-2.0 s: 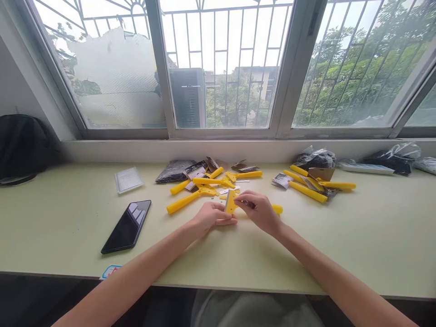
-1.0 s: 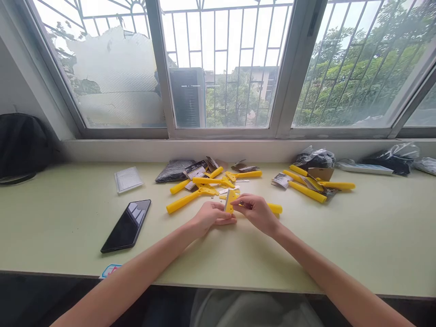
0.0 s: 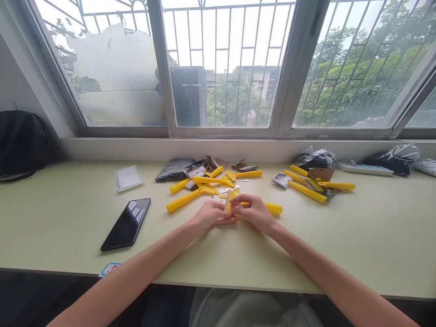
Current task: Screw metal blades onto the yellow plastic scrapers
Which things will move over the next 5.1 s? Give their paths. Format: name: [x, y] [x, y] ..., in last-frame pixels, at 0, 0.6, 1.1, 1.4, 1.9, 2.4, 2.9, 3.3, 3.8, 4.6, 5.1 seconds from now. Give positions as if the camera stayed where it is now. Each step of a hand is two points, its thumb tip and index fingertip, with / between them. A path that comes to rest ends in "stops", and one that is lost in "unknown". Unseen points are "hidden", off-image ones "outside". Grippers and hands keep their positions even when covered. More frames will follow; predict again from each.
yellow plastic scraper with metal blade: [234, 202] [235, 201] [235, 200] [237, 201] [244, 201] [246, 203] [247, 204] [247, 204] [242, 203] [238, 204] [236, 207]
small screwdriver: [245, 204] [246, 208] [244, 208] [252, 195] [248, 224] [245, 225] [244, 223] [243, 223] [246, 219] [248, 214] [247, 219]
right hand: [232, 209]/[231, 205] [234, 207]/[233, 209] [233, 205]/[233, 210] [241, 190]/[242, 196] [235, 219]/[239, 228] [235, 222]/[233, 223] [236, 221]/[233, 222] [235, 221]/[234, 224] [237, 218]/[238, 223] [240, 213]/[236, 208] [237, 214]/[231, 216]

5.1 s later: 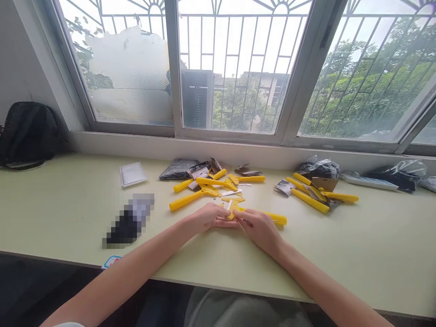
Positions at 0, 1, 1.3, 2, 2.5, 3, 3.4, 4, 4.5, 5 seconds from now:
yellow plastic scraper with metal blade: [238, 210] [221, 174] [226, 177] [226, 177] [226, 178] [227, 183] [233, 187] [233, 187] [237, 189] [242, 194]
small screwdriver: [248, 223] [238, 216] [237, 216] [240, 213] [240, 214] [255, 206] [259, 213] [263, 234] [258, 231] [263, 234]
left hand: [235, 214]/[233, 215] [215, 190]/[217, 189] [218, 191]/[220, 192] [218, 192]/[219, 192] [219, 192]/[220, 191] [221, 194]/[222, 195] [226, 198]/[226, 198] [226, 198]/[226, 198] [228, 201]/[229, 201] [232, 205]/[232, 205]
right hand: [239, 217]/[233, 218] [227, 215]/[225, 212] [222, 213]/[219, 214] [227, 214]/[225, 219] [227, 213]/[224, 217] [241, 200]/[237, 202] [243, 211]/[243, 216] [250, 234]/[244, 229] [243, 230]/[245, 236] [250, 234]/[248, 240]

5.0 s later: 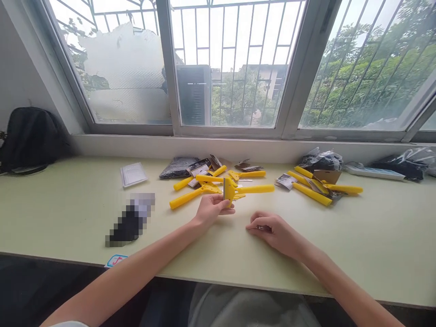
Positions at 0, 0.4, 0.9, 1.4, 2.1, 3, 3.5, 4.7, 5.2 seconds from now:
yellow plastic scraper with metal blade: [242, 190] [248, 196] [255, 202] [256, 205] [254, 204] [250, 205] [254, 204] [245, 206] [244, 206]
small screwdriver: [264, 229] [263, 223] [257, 219] [268, 233] [282, 225] [255, 222] [253, 219] [241, 201] [241, 201]
tiny metal screw: [247, 228] [249, 216] [245, 212] hidden hidden hidden hidden hidden hidden
left hand: [232, 201]/[232, 201] [239, 206]/[237, 207] [246, 211]/[246, 211] [244, 211]/[243, 211] [246, 211]/[243, 212] [247, 211]/[246, 212] [246, 212]/[246, 211] [236, 210]/[236, 212] [236, 211]/[236, 213]
right hand: [250, 229]/[249, 235] [252, 218]/[249, 222] [248, 213]/[246, 216] [254, 230]/[251, 227] [264, 218]/[260, 223] [245, 214]/[242, 217] [243, 213]/[242, 214] [246, 176]/[247, 191] [244, 178]/[246, 192]

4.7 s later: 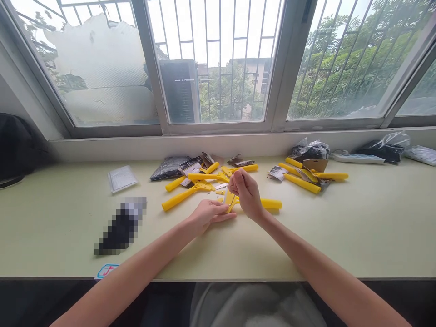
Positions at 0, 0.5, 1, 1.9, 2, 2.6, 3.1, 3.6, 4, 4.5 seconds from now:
right hand: [236, 172]/[239, 186] [235, 174]/[238, 188] [234, 176]/[238, 190] [234, 178]/[238, 192] [233, 179]/[237, 192] [231, 178]/[229, 186] [226, 184]/[228, 186] [230, 180]/[221, 175] [226, 183]/[222, 188] [226, 184]/[224, 188]

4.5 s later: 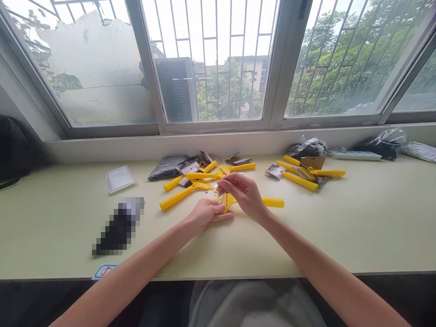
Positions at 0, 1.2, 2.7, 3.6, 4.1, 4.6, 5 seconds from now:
right hand: [222, 183]/[220, 186] [238, 170]/[220, 178] [228, 179]/[214, 184] [228, 180]/[217, 187] [222, 181]/[223, 188] [223, 182]/[235, 188] [225, 180]/[241, 190]

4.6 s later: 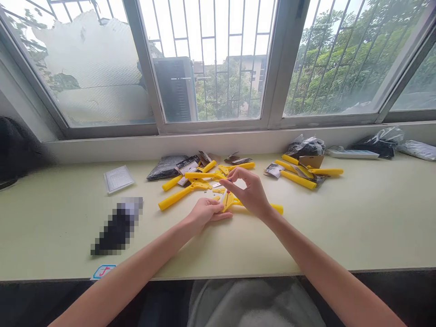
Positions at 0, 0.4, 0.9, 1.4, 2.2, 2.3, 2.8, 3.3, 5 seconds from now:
yellow plastic scraper with metal blade: [237, 203] [236, 203] [234, 204] [237, 201] [233, 193] [232, 192] [237, 197] [233, 197] [225, 198]
small screwdriver: [228, 193] [228, 193] [233, 194] [237, 192] [237, 190] [237, 189] [257, 164] [198, 159] hidden
left hand: [230, 206]/[224, 208] [230, 205]/[225, 210] [231, 206]/[225, 210] [229, 205]/[228, 208] [223, 200]/[225, 200] [223, 200]/[224, 199] [228, 204]/[223, 203] [232, 203]/[226, 205] [223, 208]/[220, 198]
right hand: [222, 181]/[234, 187] [224, 179]/[240, 190] [220, 183]/[238, 198] [226, 176]/[248, 194] [235, 171]/[252, 194] [234, 172]/[250, 194] [258, 155]/[262, 172] [196, 157]/[195, 159] [193, 166]/[196, 164]

